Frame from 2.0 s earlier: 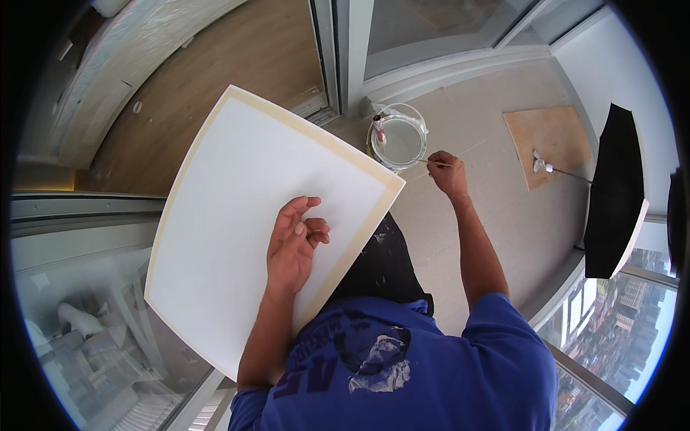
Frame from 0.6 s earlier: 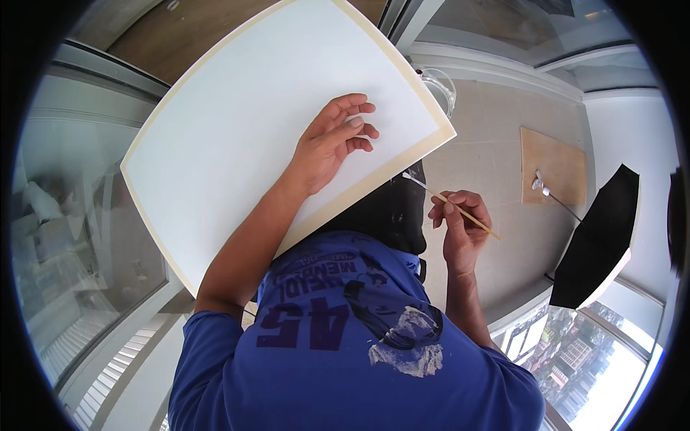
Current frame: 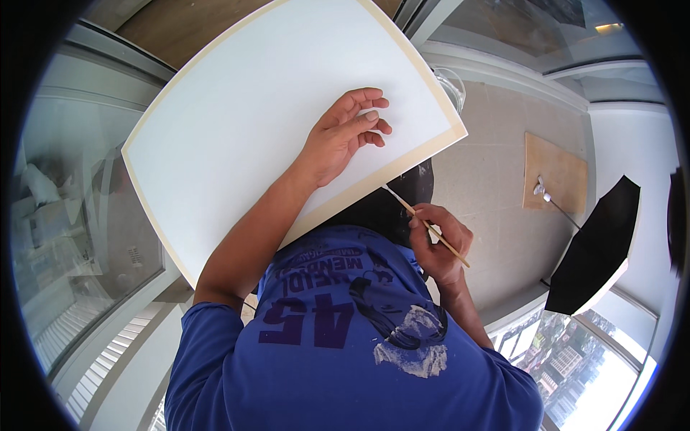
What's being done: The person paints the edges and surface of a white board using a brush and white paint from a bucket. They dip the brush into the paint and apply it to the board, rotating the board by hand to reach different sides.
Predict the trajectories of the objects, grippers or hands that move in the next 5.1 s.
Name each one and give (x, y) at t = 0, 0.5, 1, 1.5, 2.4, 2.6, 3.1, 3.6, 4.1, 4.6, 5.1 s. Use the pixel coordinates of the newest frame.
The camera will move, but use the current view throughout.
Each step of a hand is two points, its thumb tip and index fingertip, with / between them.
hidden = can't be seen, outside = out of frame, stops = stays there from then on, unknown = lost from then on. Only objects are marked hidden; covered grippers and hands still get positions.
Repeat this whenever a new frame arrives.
thin wooden paintbrush: (427, 225) (433, 220) (437, 219) (435, 219) (438, 217) (446, 212) (421, 228) (444, 213) (415, 229) stops
right hand: (416, 218)/(418, 211) (419, 214)/(423, 207) (424, 211)/(427, 205) (424, 211)/(427, 204) (429, 205)/(431, 199) (433, 205)/(437, 199) (411, 218)/(412, 212) (434, 207)/(437, 199) (406, 221)/(407, 215) stops

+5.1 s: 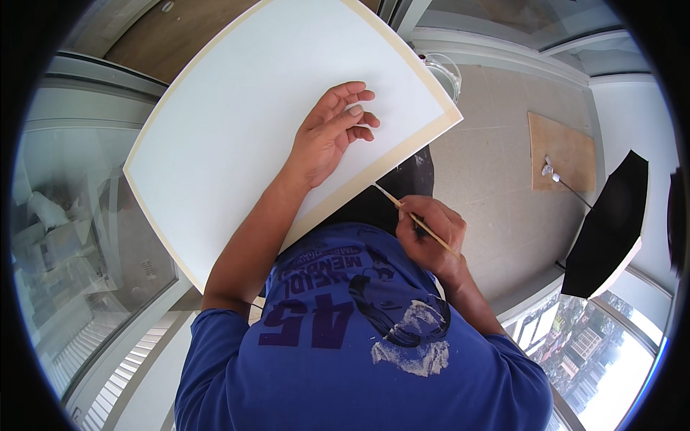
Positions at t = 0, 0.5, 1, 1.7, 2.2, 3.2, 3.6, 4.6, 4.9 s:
white board with taped edges: (286, 123) (286, 122) (287, 122) (288, 121) (289, 120) (307, 116) (317, 113) (296, 115) (247, 123)
thin wooden paintbrush: (416, 220) (425, 215) (446, 200) (431, 211) (448, 199) (482, 123) (468, 125) (477, 143) (484, 132)
right hand: (407, 212)/(406, 206) (415, 206)/(414, 201) (435, 192)/(437, 185) (420, 204)/(421, 197) (437, 191)/(439, 185) (483, 108)/(473, 92) (472, 114)/(463, 94) (480, 138)/(476, 118) (485, 134)/(481, 108)

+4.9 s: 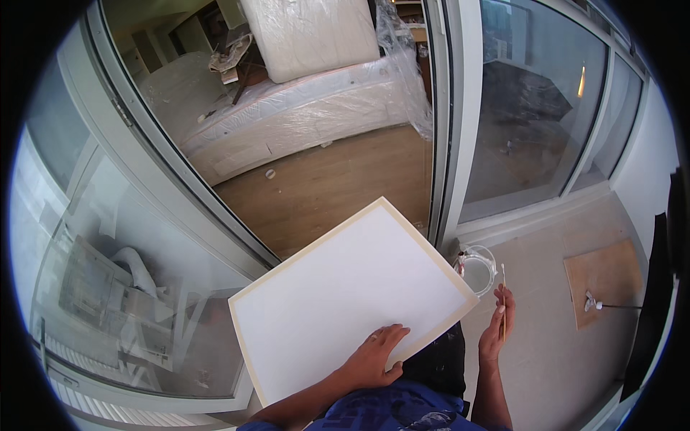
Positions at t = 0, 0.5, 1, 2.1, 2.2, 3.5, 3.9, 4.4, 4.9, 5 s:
white board with taped edges: (345, 302) (346, 302) (335, 303) (351, 306) (353, 306) (358, 300) (362, 298) (362, 298) (364, 304) (363, 306)
thin wooden paintbrush: (503, 304) (480, 261) (473, 280) (476, 282) (476, 282) (479, 283) (508, 282) (513, 290) (516, 301) (506, 318)
left hand: (399, 364)/(406, 329) (342, 291)/(354, 301) (338, 283)/(334, 280) (314, 292)/(308, 285) (315, 291)/(309, 284) (320, 287)/(313, 280) (323, 284)/(315, 277) (324, 284)/(317, 276) (330, 285)/(321, 277) (331, 285)/(322, 277)
right hand: (503, 305)/(502, 286) (480, 260)/(474, 243) (470, 282)/(470, 260) (475, 278)/(475, 281) (475, 278)/(474, 282) (479, 273)/(478, 277) (503, 281)/(501, 281) (509, 288)/(507, 289) (518, 301)/(515, 298) (505, 318)/(503, 313)

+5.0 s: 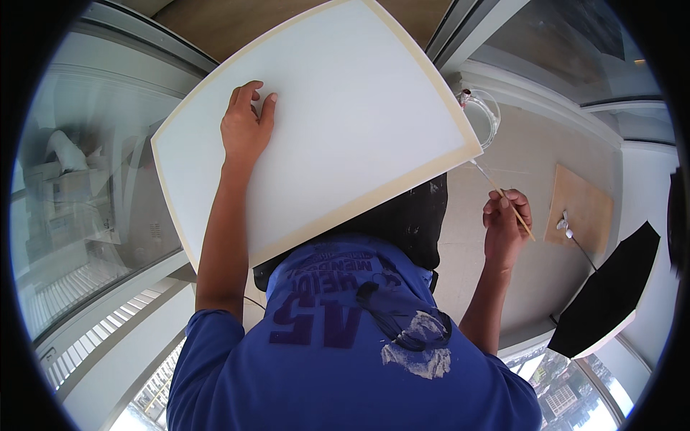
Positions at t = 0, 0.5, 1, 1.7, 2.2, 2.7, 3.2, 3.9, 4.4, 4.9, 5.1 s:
thin wooden paintbrush: (505, 199) (416, 262) (405, 264) (409, 258) (417, 257) (418, 258) (417, 256) (419, 255) (426, 251) (415, 257) (427, 251)
left hand: (272, 97)/(261, 87) (285, 92)/(272, 81) stops
right hand: (503, 199)/(503, 191) (411, 260)/(409, 253) (400, 262)/(397, 256) (405, 255)/(403, 249) (412, 253)/(410, 247) (412, 252)/(410, 246) (414, 252)/(412, 245) (416, 250)/(414, 244) (422, 248)/(420, 241) (411, 252)/(411, 246) (421, 248)/(421, 242)

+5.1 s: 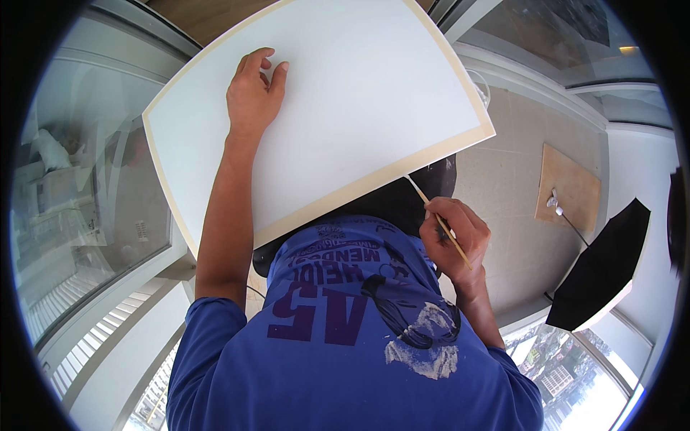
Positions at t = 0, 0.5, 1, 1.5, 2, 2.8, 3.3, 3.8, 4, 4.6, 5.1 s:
white board with taped edges: (316, 112) (315, 112) (316, 113) (315, 113) (316, 113) (316, 112) (316, 112) (332, 115) (339, 112) (329, 112) (330, 113)
thin wooden paintbrush: (438, 218) (419, 230) (422, 227) (406, 235) (409, 232) (438, 219) (447, 215) (491, 169) (489, 166) (479, 176) (489, 184)
left hand: (283, 66)/(271, 54) (284, 66)/(272, 54) (283, 67)/(272, 54) (283, 66)/(271, 53) (283, 67)/(271, 54) (282, 67)/(270, 55) (281, 67)/(269, 55) (333, 104)/(330, 84) (380, 162)/(373, 116) (394, 172)/(394, 126) (359, 191)/(369, 145)
right hand: (431, 216)/(432, 208) (411, 224)/(411, 218) (414, 224)/(414, 215) (400, 231)/(399, 223) (401, 228)/(400, 220) (431, 214)/(431, 207) (441, 210)/(441, 203) (484, 163)/(482, 148) (482, 159)/(484, 141) (471, 178)/(475, 155) (485, 179)/(488, 156)

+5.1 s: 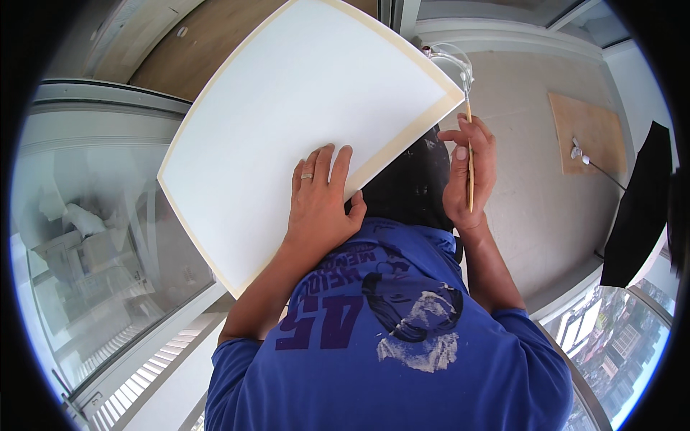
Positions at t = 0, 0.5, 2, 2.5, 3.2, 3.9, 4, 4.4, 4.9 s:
white board with taped edges: (302, 131) (296, 132) (293, 126) (284, 134) (284, 143) (276, 147) (276, 143) (271, 135) (291, 146)
thin wooden paintbrush: (470, 149) (508, 114) (466, 109) (449, 80) (432, 99) (386, 130) (392, 129) (391, 115) (405, 87)
left hand: (352, 194)/(345, 148) (278, 185)/(275, 155) (204, 100)/(194, 98) (198, 107)/(187, 113) (194, 125)/(177, 140) (191, 128)/(171, 147) (191, 128)/(172, 149) (190, 143)/(173, 164) (196, 178)/(184, 192)
right hand: (463, 145)/(458, 120) (488, 108)/(503, 90) (429, 105)/(462, 97) (415, 71)/(437, 61) (401, 105)/(428, 80) (343, 167)/(379, 106) (347, 164)/(385, 104) (359, 151)/(388, 94) (373, 115)/(396, 69)

